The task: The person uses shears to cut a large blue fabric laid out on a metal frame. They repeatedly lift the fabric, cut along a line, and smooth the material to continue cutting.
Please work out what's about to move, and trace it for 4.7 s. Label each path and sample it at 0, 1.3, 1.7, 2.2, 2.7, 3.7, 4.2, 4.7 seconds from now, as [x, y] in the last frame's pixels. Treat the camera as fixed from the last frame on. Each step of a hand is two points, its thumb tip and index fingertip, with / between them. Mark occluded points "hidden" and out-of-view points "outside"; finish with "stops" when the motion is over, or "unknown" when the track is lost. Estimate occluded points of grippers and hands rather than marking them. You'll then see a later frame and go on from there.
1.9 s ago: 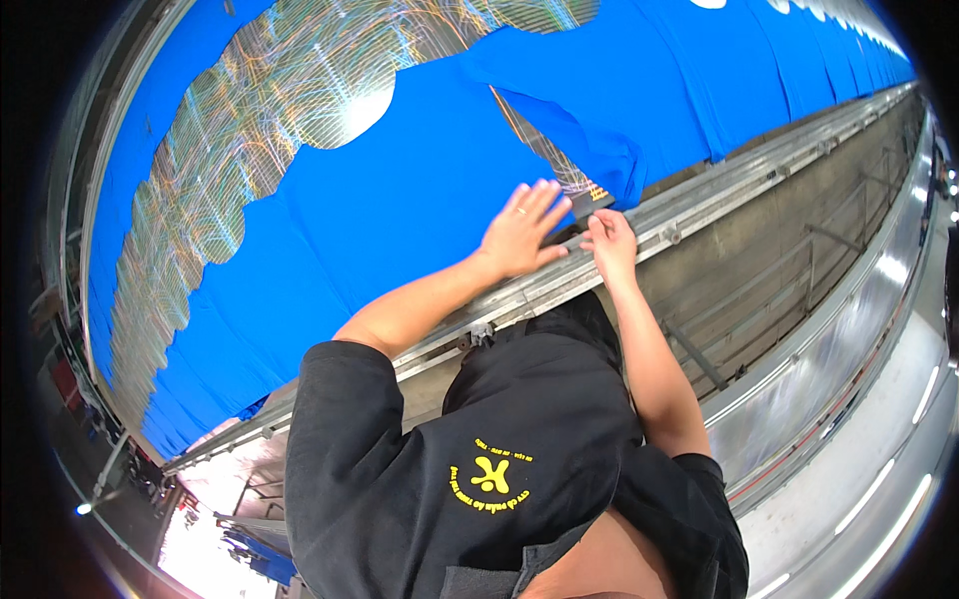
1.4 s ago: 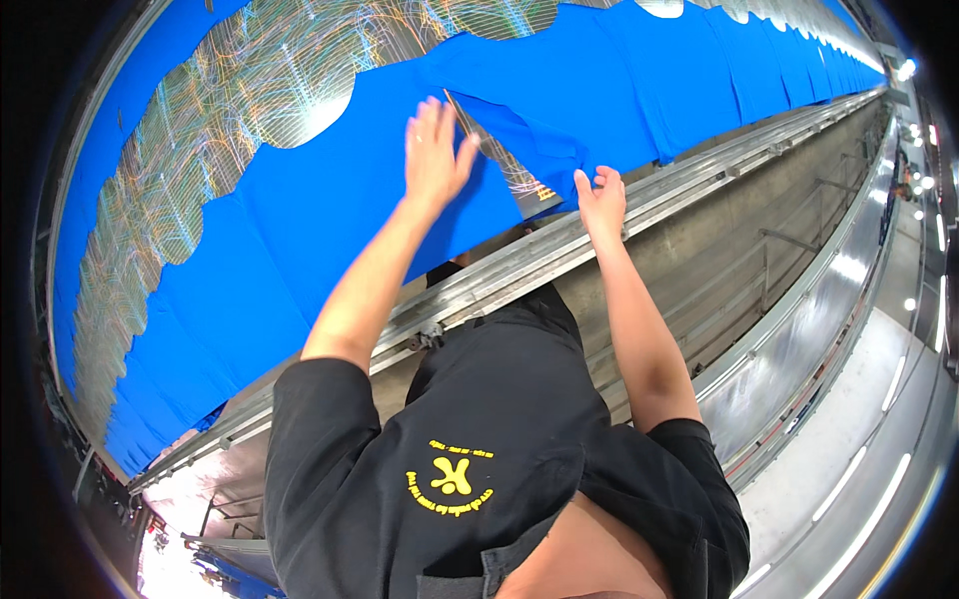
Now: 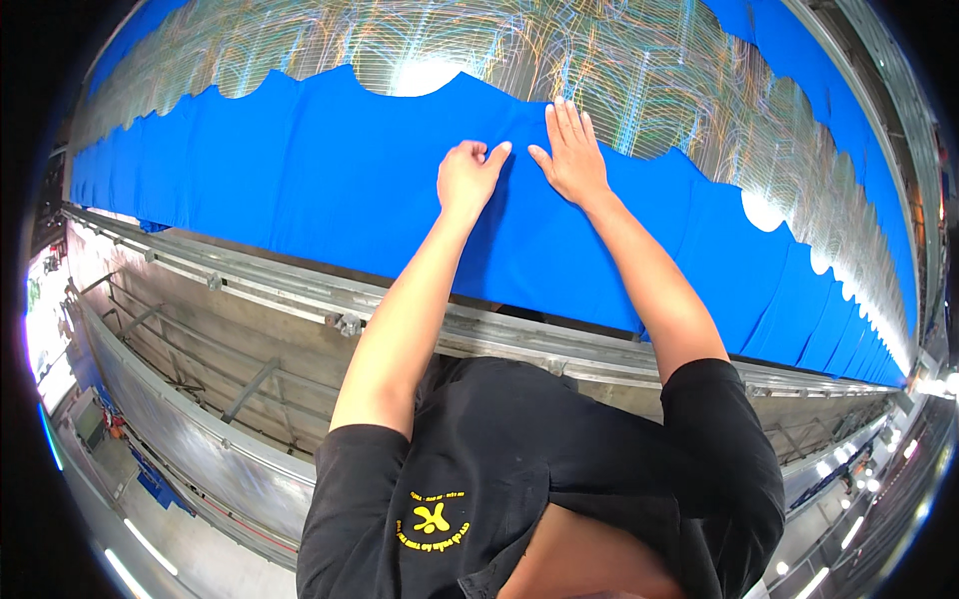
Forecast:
blue fabric shirt panel: [592, 232] [568, 230] [571, 219] [543, 225] [548, 237] [558, 241] [567, 221] [568, 234]
left hand: [503, 149]/[481, 153] [526, 152]/[526, 141] [503, 118]/[494, 113] [461, 287]/[454, 290] [461, 283]/[453, 285] [481, 291]/[476, 289] [465, 273]/[466, 277] [457, 256]/[450, 263]
right hand: [531, 147]/[551, 105] [587, 147]/[579, 136] [571, 135]/[582, 111] [501, 160]/[503, 130] [477, 223]/[476, 219] [493, 229]/[488, 219] [516, 258]/[517, 216] [508, 144]/[530, 99]

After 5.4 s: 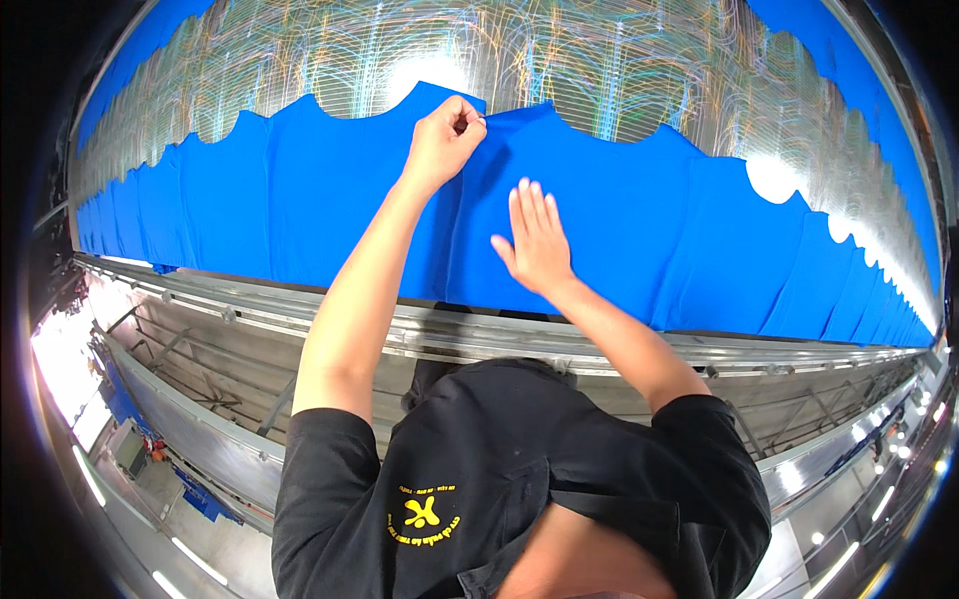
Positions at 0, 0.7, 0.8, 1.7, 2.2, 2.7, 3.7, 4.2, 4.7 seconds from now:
blue fabric shirt panel: hidden hidden hidden hidden [163, 256] [163, 256] [209, 215] [217, 211] [223, 209]
left hand: [483, 122]/[475, 124] [425, 281]/[420, 279] [423, 285]/[419, 282] [345, 352]/[351, 343] [279, 361]/[285, 355] [258, 342]/[262, 334] [274, 228]/[280, 219] [282, 230]/[278, 188] [284, 244]/[283, 202]
right hand: [495, 239]/[516, 192] [453, 324]/[449, 279] [456, 321]/[454, 278] [481, 262]/[525, 237] [386, 298]/[399, 289] [281, 266]/[299, 261] [313, 274]/[322, 275] [316, 270]/[325, 274] [291, 249]/[309, 249]

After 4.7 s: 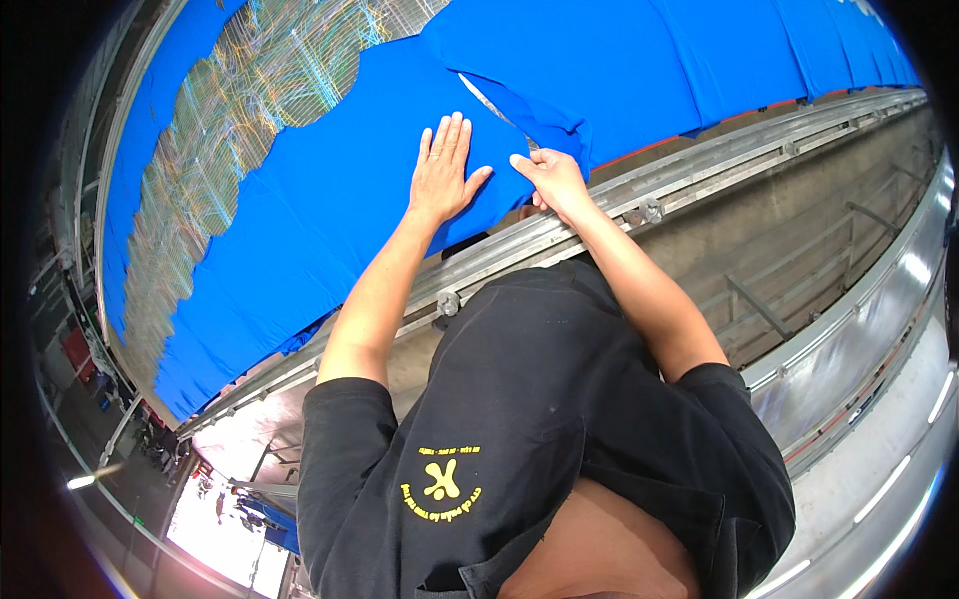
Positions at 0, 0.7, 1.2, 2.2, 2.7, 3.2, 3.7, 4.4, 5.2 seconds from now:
blue fabric shirt panel: [390, 162] [393, 152] [382, 154] [365, 192] [361, 202] stops
small blue fabric scrap: hidden hidden [493, 151] [493, 151] [541, 210] [524, 192] [524, 180] [521, 176] [502, 182]
left hand: [490, 170]/[468, 123] [494, 212]/[492, 166] [451, 192]/[440, 158] [435, 193]/[425, 187] [523, 200]/[536, 207] [526, 201]/[519, 192] [516, 184]/[499, 164] [516, 184]/[501, 164] [509, 212]/[506, 174]
right hand: [512, 159]/[521, 163] [519, 162]/[519, 169] [457, 183]/[464, 165] [509, 176]/[519, 184] [545, 207]/[543, 199] [536, 203]/[536, 197] [527, 185]/[529, 184] [530, 173]/[544, 174] [518, 209]/[509, 172]

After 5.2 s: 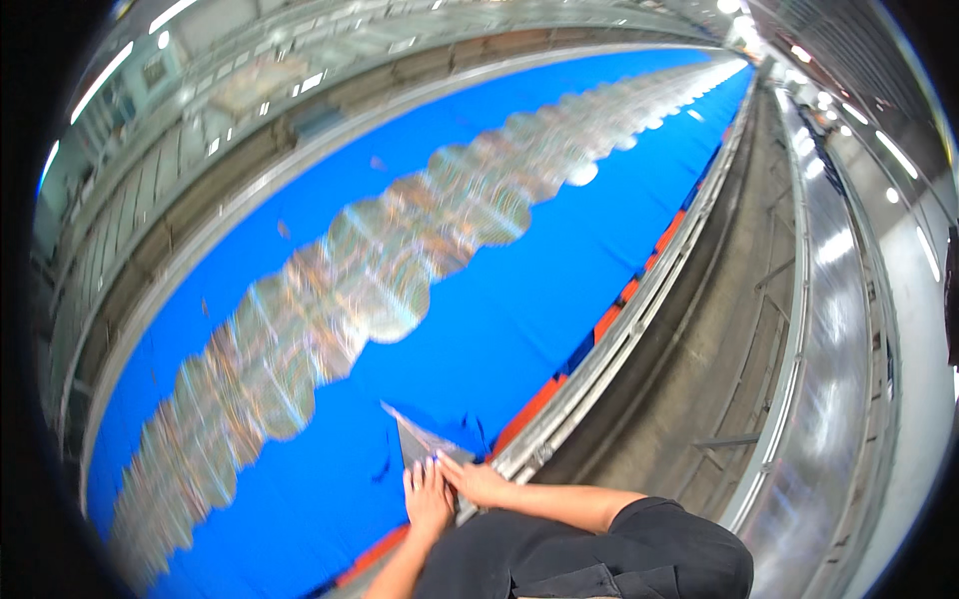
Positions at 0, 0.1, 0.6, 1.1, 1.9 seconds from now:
blue fabric shirt panel: [330, 491] [330, 491] [330, 491] [330, 491] [349, 483]
left hand: [449, 486]/[438, 459] [452, 484]/[441, 456] [454, 471]/[440, 449] [376, 511]/[380, 505] [393, 443]/[405, 428]
right hand: [457, 483]/[441, 457] [459, 484]/[445, 452] [460, 487]/[447, 452] [433, 493]/[436, 483] [447, 488]/[450, 487]

